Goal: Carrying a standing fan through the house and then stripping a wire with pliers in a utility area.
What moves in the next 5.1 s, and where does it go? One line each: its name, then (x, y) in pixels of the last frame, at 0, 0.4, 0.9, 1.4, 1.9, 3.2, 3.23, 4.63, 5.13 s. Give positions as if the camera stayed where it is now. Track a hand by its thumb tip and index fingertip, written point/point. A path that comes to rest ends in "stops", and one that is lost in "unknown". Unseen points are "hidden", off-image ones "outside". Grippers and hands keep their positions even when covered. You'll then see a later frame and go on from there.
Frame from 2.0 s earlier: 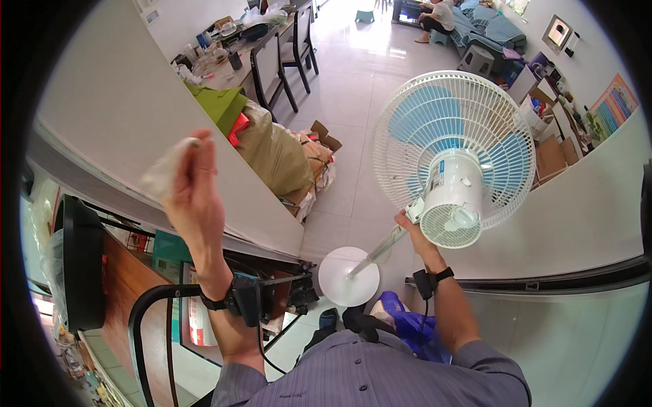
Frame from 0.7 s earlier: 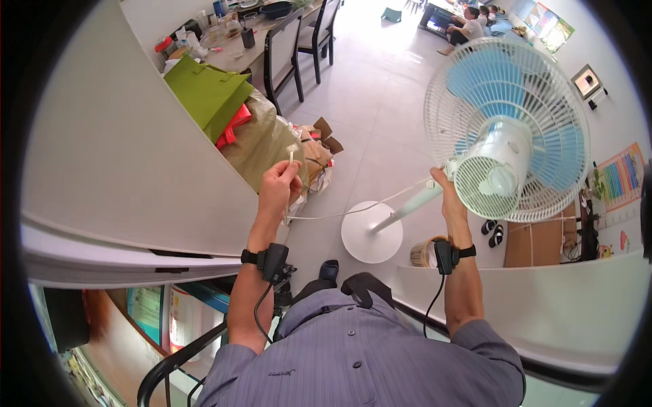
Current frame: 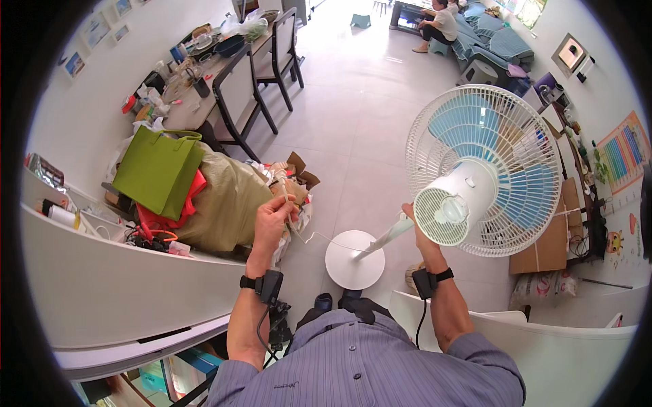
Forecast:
white standing fan with blue blades: (469, 189) (471, 185) (486, 175) (493, 165) (472, 116) (435, 38) (435, 38) (401, 20) (427, 25)
white power cord with plug: (284, 191) (303, 171) (310, 151) (346, 129) (359, 80) (311, 64) (313, 63) (364, 67) (416, 81)
left hand: (291, 199)/(296, 196) (309, 188)/(314, 186) (312, 165)/(318, 165) (347, 140)/(350, 142) (359, 86)/(362, 90) (315, 68)/(316, 71) (317, 68)/(319, 70) (370, 70)/(371, 72) (421, 83)/(420, 86)
right hand: (406, 203)/(412, 202) (413, 200)/(418, 198) (438, 182)/(441, 180) (450, 172)/(460, 167) (441, 136)/(444, 137) (427, 58)/(429, 54) (428, 58)/(429, 55) (412, 36)/(411, 36) (437, 40)/(435, 40)

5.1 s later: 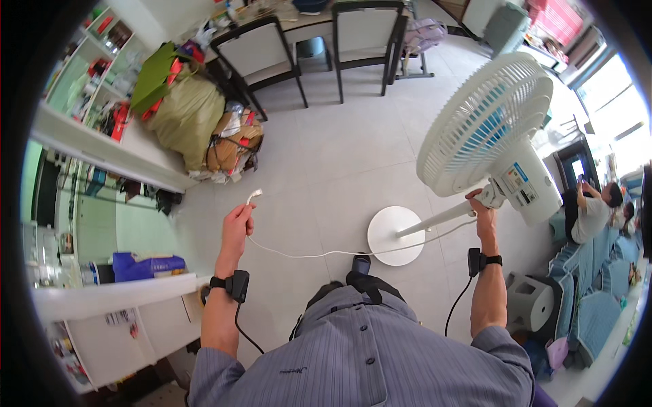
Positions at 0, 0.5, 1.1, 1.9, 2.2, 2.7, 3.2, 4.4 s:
white standing fan with blue blades: (494, 163) (446, 160) (398, 138) (454, 175) (481, 192) (461, 171) (456, 135) (503, 186)
white power cord with plug: (254, 195) (244, 276) (211, 284) (250, 273) (273, 275) (266, 286) (275, 267) (389, 185)
left hand: (250, 204)/(256, 205) (246, 284)/(253, 281) (214, 289)/(218, 286) (250, 282)/(255, 276) (264, 285)/(272, 282) (266, 294)/(271, 290) (265, 270)/(271, 274) (391, 199)/(396, 197)
right hand: (471, 200)/(470, 196) (425, 208)/(428, 204) (373, 205)/(379, 196) (431, 229)/(434, 221) (436, 245)/(439, 236) (430, 222)/(432, 219) (419, 187)/(422, 186) (466, 231)/(468, 218)

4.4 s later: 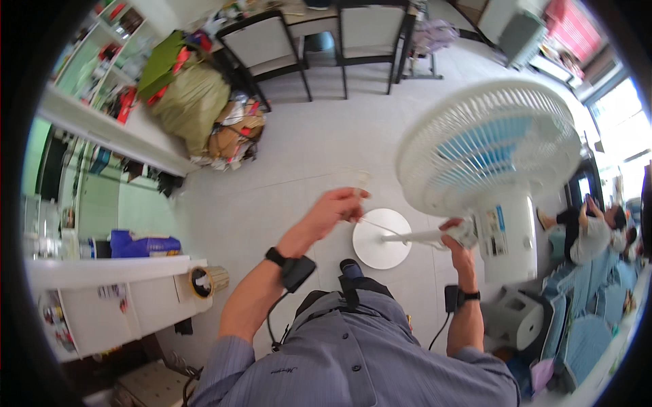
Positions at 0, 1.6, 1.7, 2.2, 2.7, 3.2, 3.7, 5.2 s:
white standing fan with blue blades: (491, 193) (171, 136) (168, 146) (157, 161) (156, 164) (151, 165) (152, 168) (173, 148)
white power cord with plug: (362, 181) (159, 274) (159, 275) hidden hidden hidden hidden (171, 278)
left hand: (361, 196)/(369, 194) (163, 268)/(168, 268) (166, 269)/(170, 268) (180, 207)/(181, 204) (181, 190)/(185, 193) (181, 189)/(182, 194) (180, 189)/(182, 194) (175, 276)/(179, 277)
right hand: (445, 237)/(449, 224) (180, 182)/(182, 177) (179, 174)/(177, 175) (190, 203)/(190, 190) (299, 179)/(306, 180) (355, 171)/(354, 175) (359, 176)/(358, 181) (187, 199)/(184, 187)

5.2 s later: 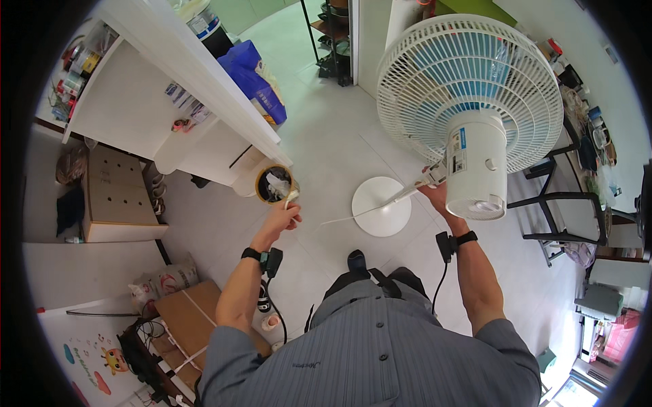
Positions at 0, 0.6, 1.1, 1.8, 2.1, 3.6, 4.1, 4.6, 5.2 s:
white standing fan with blue blades: (469, 137) (467, 120) (466, 100) (431, 76) (385, 39) outside outside outside outside
white power cord with plug: (291, 197) (300, 166) (330, 153) (321, 129) (323, 113) outside outside outside outside
left hand: (301, 203)/(303, 207) (310, 174)/(312, 178) (340, 167)/(340, 172) (338, 140)/(341, 143) (334, 126)/(335, 123) outside outside outside outside
right hand: (418, 184)/(426, 169) (420, 164)/(427, 158) (419, 144)/(423, 142) (396, 131)/(401, 130) (359, 100)/(365, 97) outside outside outside outside

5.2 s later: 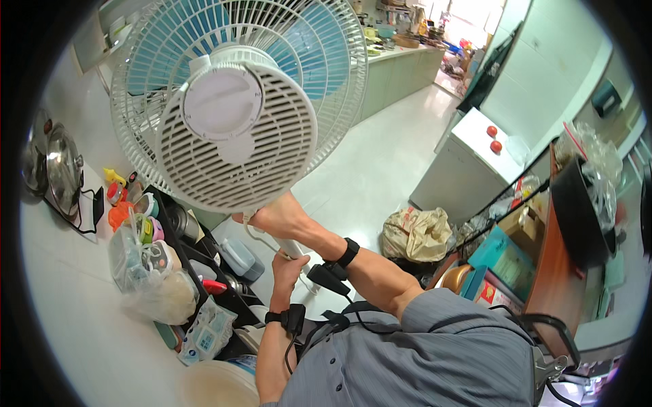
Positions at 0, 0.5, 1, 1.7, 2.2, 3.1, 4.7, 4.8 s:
white standing fan with blue blades: (242, 127) (206, 108) (299, 45) (404, 20) (427, 21) (437, 25) (461, 44) (461, 45)
white power cord with plug: (279, 261) (252, 242) (256, 176) (338, 53) (380, 34) (416, 35) (429, 23) (430, 24)
left hand: (308, 254)/(301, 250) (273, 252)/(268, 245) (277, 181)/(277, 181) (341, 59)/(343, 62) (383, 40)/(384, 41) (415, 37)/(416, 39) (430, 25)/(431, 27) (430, 25)/(431, 27)
right hand: (241, 214)/(236, 197) (226, 195)/(219, 188) (287, 119)/(282, 110) (394, 50)/(398, 50) (419, 44)/(422, 43) (433, 44)/(436, 44) (451, 57)/(453, 58) (451, 58)/(453, 59)

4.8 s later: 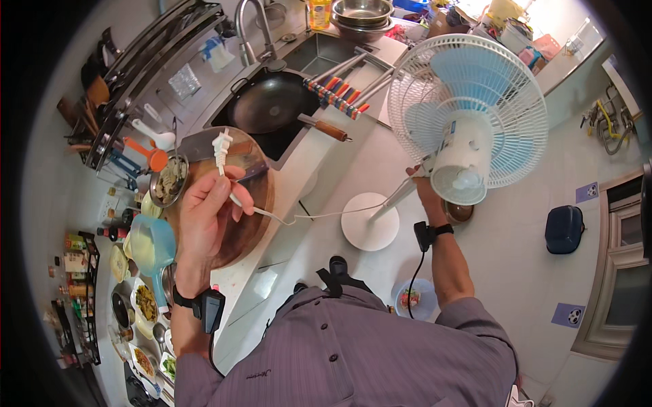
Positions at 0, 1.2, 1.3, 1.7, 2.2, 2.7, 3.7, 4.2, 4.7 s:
white power cord with plug: (222, 146) (71, 215) (78, 231) (104, 237) (110, 223) (112, 218) stops
left hand: (223, 173)/(243, 169) (76, 228)/(80, 210) (81, 238)/(83, 227) (107, 235)/(107, 233) (114, 222)/(115, 222) (116, 218)/(117, 219) (108, 218)/(111, 220) stops
right hand: (408, 169)/(415, 165) (170, 250)/(170, 249) (159, 234)/(164, 236) (163, 233)/(168, 228) (150, 243)/(153, 235) (146, 241)/(150, 233) (151, 237)/(152, 229) (155, 235)/(157, 228) (154, 234)/(158, 227)

